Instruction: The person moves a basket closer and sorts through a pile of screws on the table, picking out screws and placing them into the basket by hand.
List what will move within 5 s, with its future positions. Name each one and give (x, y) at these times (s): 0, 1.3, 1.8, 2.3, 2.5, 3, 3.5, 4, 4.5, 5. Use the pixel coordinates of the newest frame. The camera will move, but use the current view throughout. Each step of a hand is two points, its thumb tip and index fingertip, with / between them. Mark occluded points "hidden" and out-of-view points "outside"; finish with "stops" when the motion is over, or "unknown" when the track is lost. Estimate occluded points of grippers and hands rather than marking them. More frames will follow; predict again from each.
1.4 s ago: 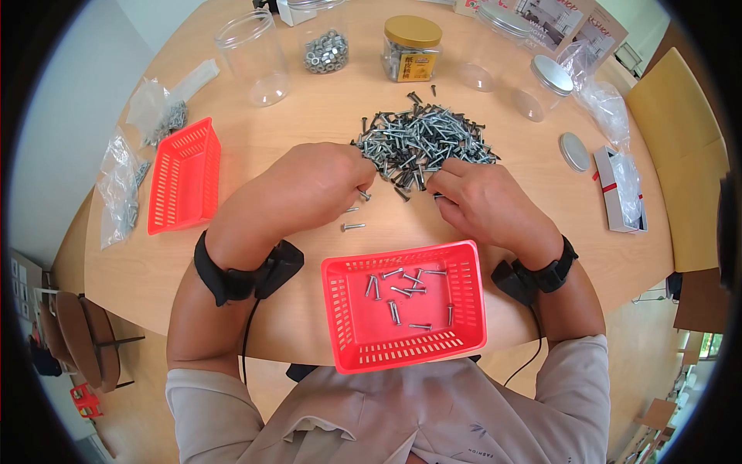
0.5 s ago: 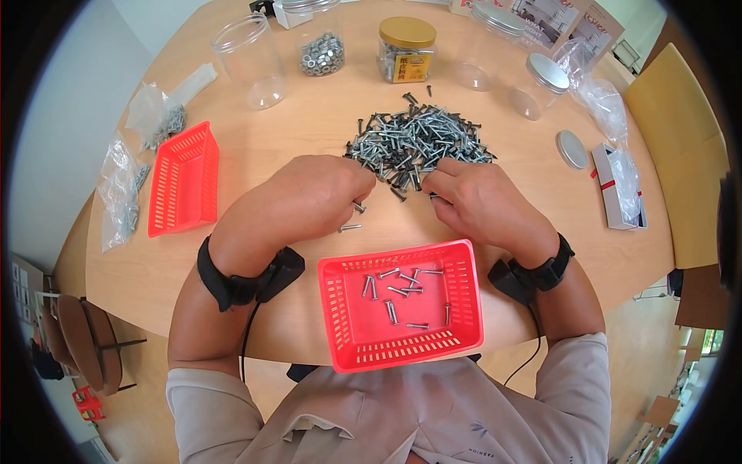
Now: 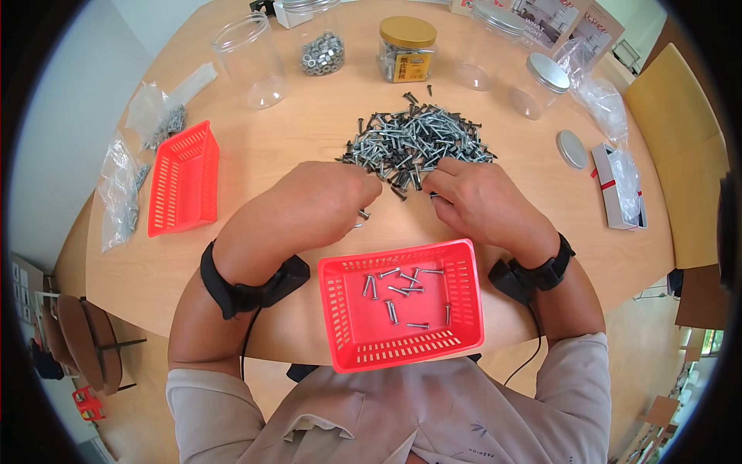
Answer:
small bunch of silver screws: (363, 215) (416, 290) hidden hidden hidden hidden hidden hidden hidden hidden
silver screw: (355, 226) hidden hidden (354, 225) (355, 224) (361, 205) hidden hidden hidden hidden
small bunch of silver screws: (435, 196) (435, 196) (434, 196) (438, 192) (437, 194) (436, 196) (422, 187) (428, 190) (434, 192) (442, 196)
left hand: (348, 211)/(353, 202) (374, 300)/(387, 283) (374, 237)/(372, 222) (340, 225)/(336, 211) (342, 227)/(336, 216) (351, 203)/(348, 198) (359, 190)/(373, 184) (381, 202)/(379, 197) (379, 203)/(374, 196) (377, 204)/(372, 197)
right hand: (442, 198)/(436, 189) (441, 199)/(442, 193) (442, 200)/(436, 189) (446, 194)/(437, 185) (447, 192)/(438, 183) (443, 200)/(437, 190) (433, 192)/(422, 178) (443, 202)/(419, 182) (446, 191)/(434, 182) (448, 203)/(445, 187)

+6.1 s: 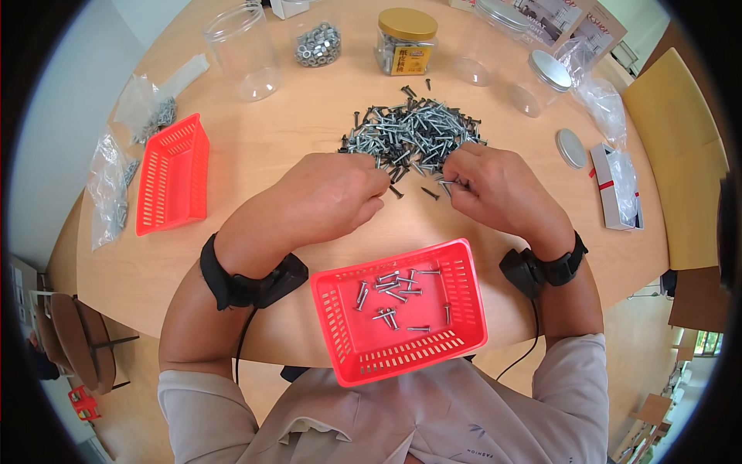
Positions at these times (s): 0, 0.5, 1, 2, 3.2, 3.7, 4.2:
small bunch of silver screws: (450, 183) (447, 183) (447, 183) (441, 199) (461, 177) (434, 201) (440, 205)
right hand: (460, 186)/(457, 177) (449, 187)/(454, 180) (454, 186)/(455, 182) (449, 204)/(449, 192) (461, 178)/(463, 173) (443, 199)/(442, 193) (444, 209)/(441, 196)

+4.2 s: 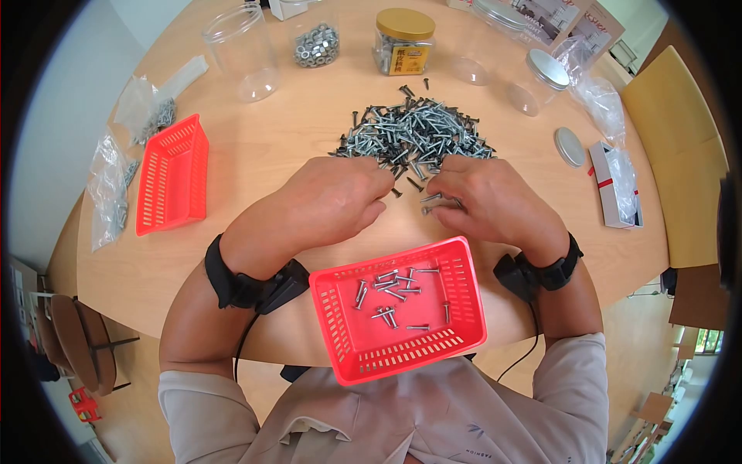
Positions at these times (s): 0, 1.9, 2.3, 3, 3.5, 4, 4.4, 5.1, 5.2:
right hand: (442, 207)/(439, 195) (469, 201)/(468, 196) (472, 193)/(469, 191) (471, 189)/(475, 189) (468, 189)/(474, 189) (455, 191)/(461, 189) (454, 192)/(459, 188) (476, 186)/(479, 182) (470, 195)/(474, 190)

